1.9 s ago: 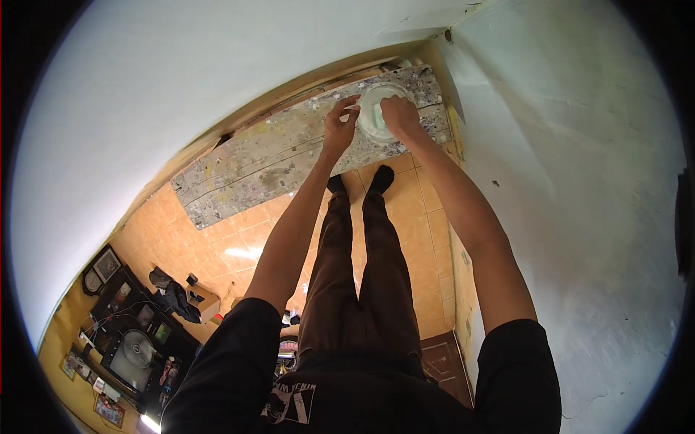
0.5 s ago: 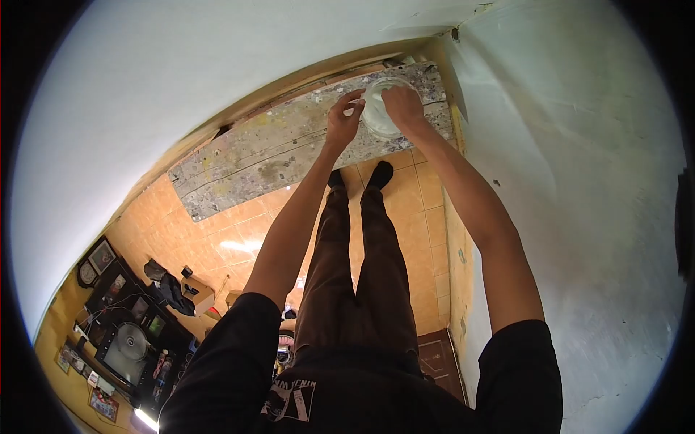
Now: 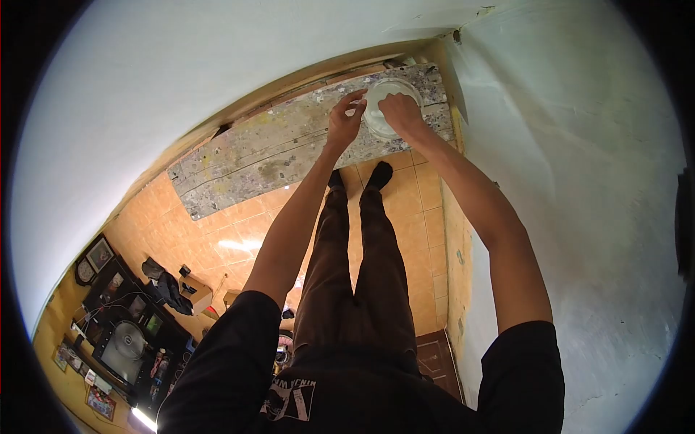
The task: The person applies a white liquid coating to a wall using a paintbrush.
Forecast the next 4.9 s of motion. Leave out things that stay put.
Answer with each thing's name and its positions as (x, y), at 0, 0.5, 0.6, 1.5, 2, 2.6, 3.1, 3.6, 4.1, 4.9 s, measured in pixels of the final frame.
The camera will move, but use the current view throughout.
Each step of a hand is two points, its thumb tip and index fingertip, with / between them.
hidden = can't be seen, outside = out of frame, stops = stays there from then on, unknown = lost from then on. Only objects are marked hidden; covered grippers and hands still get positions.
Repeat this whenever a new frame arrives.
green wide paintbrush: hidden hidden hidden hidden (397, 111) (403, 116) (400, 121) (409, 113) (422, 121) (513, 393)
left hand: (367, 101)/(365, 90) (366, 99)/(365, 89) (367, 100)/(365, 89) (367, 103)/(365, 93) (366, 102)/(365, 91) (366, 100)/(366, 90) (366, 101)/(363, 91) (367, 128)/(365, 121) (362, 128)/(367, 119) (433, 397)/(459, 365)
right hand: (389, 108)/(390, 108) (387, 105)/(386, 107) (385, 106)/(385, 107) (387, 110)/(387, 109) (410, 114)/(418, 108) (418, 131)/(421, 134) (410, 140)/(407, 144) (413, 135)/(410, 148) (429, 151)/(419, 162) (488, 407)/(470, 398)

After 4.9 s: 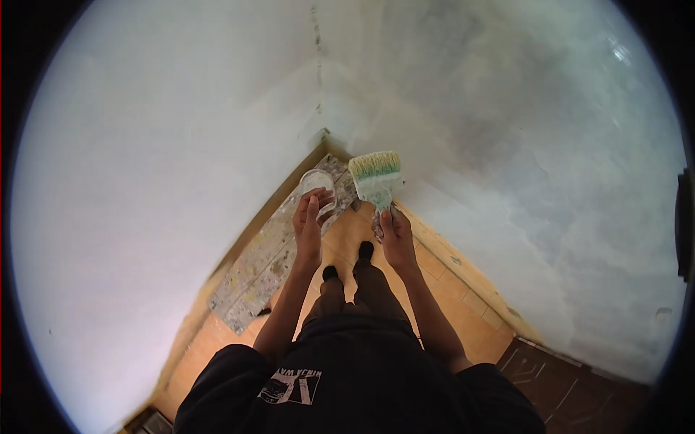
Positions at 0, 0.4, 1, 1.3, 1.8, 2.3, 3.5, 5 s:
green wide paintbrush: (378, 189) (491, 236) (573, 322) (582, 328) (600, 329) (606, 338) (608, 352) (628, 343)
left hand: (314, 198)/(324, 191) (417, 223)/(425, 221) (557, 306)/(556, 306) (570, 318)/(562, 325) (596, 319)/(593, 320) (593, 324)/(589, 328) (595, 342)/(593, 342) (607, 342)/(605, 341)
right hand: (383, 209)/(374, 218) (487, 255)/(470, 254) (566, 336)/(555, 336) (575, 342)/(567, 342) (596, 340)/(588, 339) (604, 348)/(596, 346) (603, 362)/(598, 360) (624, 350)/(619, 349)

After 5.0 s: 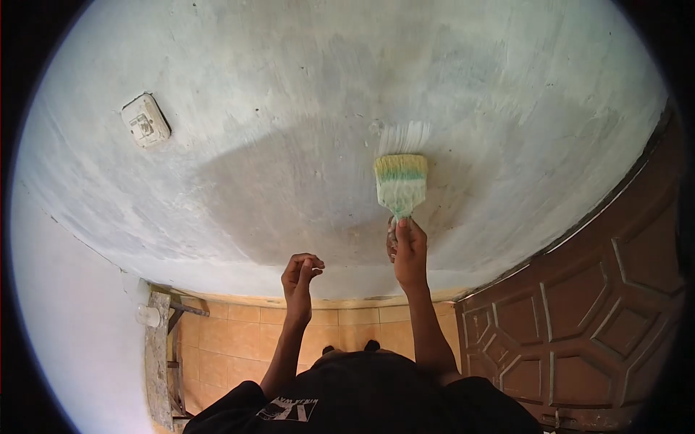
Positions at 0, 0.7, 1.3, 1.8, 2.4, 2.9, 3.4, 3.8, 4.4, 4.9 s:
green wide paintbrush: (401, 192) (408, 179) (404, 169) (404, 170) (405, 174) (401, 206) (390, 236) (391, 223) (395, 205) (398, 152)
left hand: (308, 260)/(316, 260) (304, 253)/(312, 254) (304, 248)/(312, 247) (313, 240)/(316, 231) (302, 239)/(306, 229) (301, 238)/(306, 228) (311, 248)/(316, 240) (312, 251)/(317, 243) (317, 251)/(322, 245) (320, 252)/(326, 246)
right hand: (404, 214)/(389, 228) (406, 206)/(390, 220) (407, 199)/(388, 217) (405, 201)/(391, 223) (408, 200)/(396, 225) (403, 223)/(393, 245) (389, 249)/(384, 265) (389, 235)/(384, 251) (393, 221)/(387, 241) (399, 181)/(389, 206)

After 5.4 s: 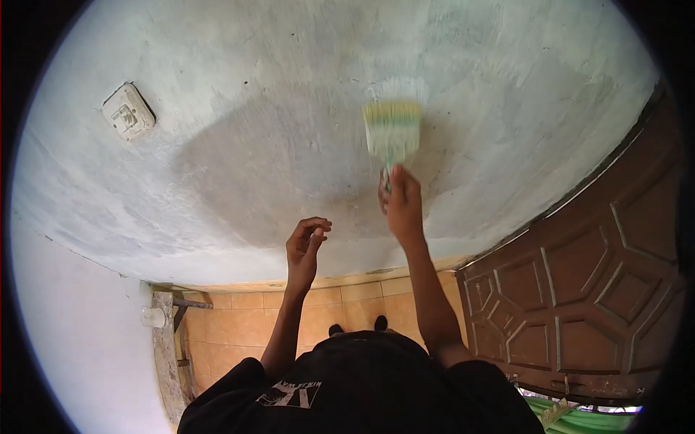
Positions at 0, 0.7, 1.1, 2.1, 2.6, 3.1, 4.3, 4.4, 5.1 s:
green wide paintbrush: (392, 140) (407, 154) (389, 213) (390, 204) (388, 207) (390, 213) (383, 222) (385, 232) (385, 246)
left hand: (321, 229)/(327, 224) (327, 231)/(332, 222) (324, 231)/(328, 223) (331, 229)/(335, 222) (330, 237)/(333, 231) (333, 244)/(336, 238) (339, 243)/(342, 238) stops
right hand: (395, 168)/(387, 189) (408, 177)/(394, 199) (390, 224)/(387, 241) (390, 217)/(388, 233) (390, 220)/(386, 238) (391, 226)/(386, 244) (385, 233)/(382, 249) (386, 239)/(383, 255) (386, 252)/(386, 269)

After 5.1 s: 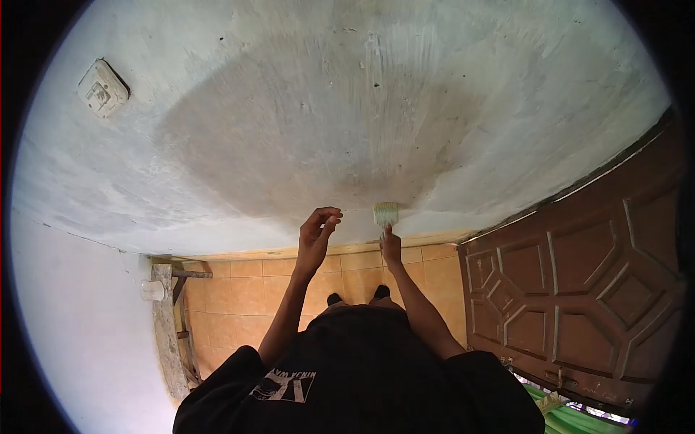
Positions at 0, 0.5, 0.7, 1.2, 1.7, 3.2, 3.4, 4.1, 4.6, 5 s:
green wide paintbrush: (387, 217) (386, 216) (388, 222) (404, 139) (396, 154) (404, 63) (413, 88) outside outside (484, 25)
left hand: (336, 217)/(338, 212) (335, 217)/(339, 211) (333, 218)/(337, 213) (332, 218)/(336, 213) (324, 218)/(328, 212) (339, 217)/(343, 210) (331, 221)/(335, 214) (342, 194)/(340, 175) (352, 137)/(337, 83) (373, 144)/(360, 96)
right hand: (387, 224)/(386, 242) (387, 223)/(388, 241) (391, 228)/(391, 245) (403, 165)/(392, 184) (395, 175)/(383, 190) (409, 101)/(393, 131) (421, 119)/(402, 141) (479, 42)/(449, 65) (493, 44)/(466, 61) (488, 72)/(463, 93)

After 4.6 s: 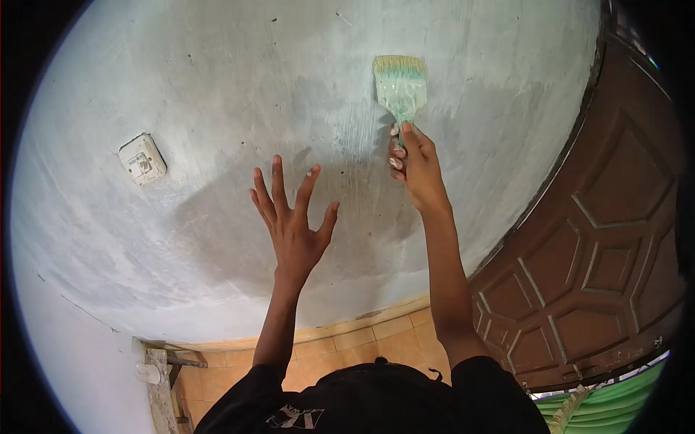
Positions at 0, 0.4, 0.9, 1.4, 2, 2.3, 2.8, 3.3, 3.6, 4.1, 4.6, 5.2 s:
green wide paintbrush: (401, 95) (400, 117) (405, 115) (406, 114) (416, 102) (420, 119) (402, 112) (408, 146) (398, 173) (383, 177) (388, 178) (395, 190)
left hand: (332, 207)/(320, 173) (345, 212)/(333, 180) (348, 220)/(335, 193) (355, 219)/(341, 195) (360, 228)/(352, 200) (356, 229)/(348, 202) (358, 226)/(349, 200) (353, 228)/(342, 204) (358, 238)/(349, 213) (356, 245)/(347, 225) (359, 251)/(352, 231) (371, 254)/(365, 235)
right hand: (405, 129)/(392, 145) (407, 147)/(395, 165) (409, 146)/(397, 164) (412, 144)/(399, 162) (422, 133)/(408, 151) (423, 148)/(409, 169) (409, 141)/(399, 164) (411, 170)/(396, 188) (403, 191)/(396, 212) (389, 196)/(387, 216) (393, 199)/(388, 221) (398, 207)/(395, 227)

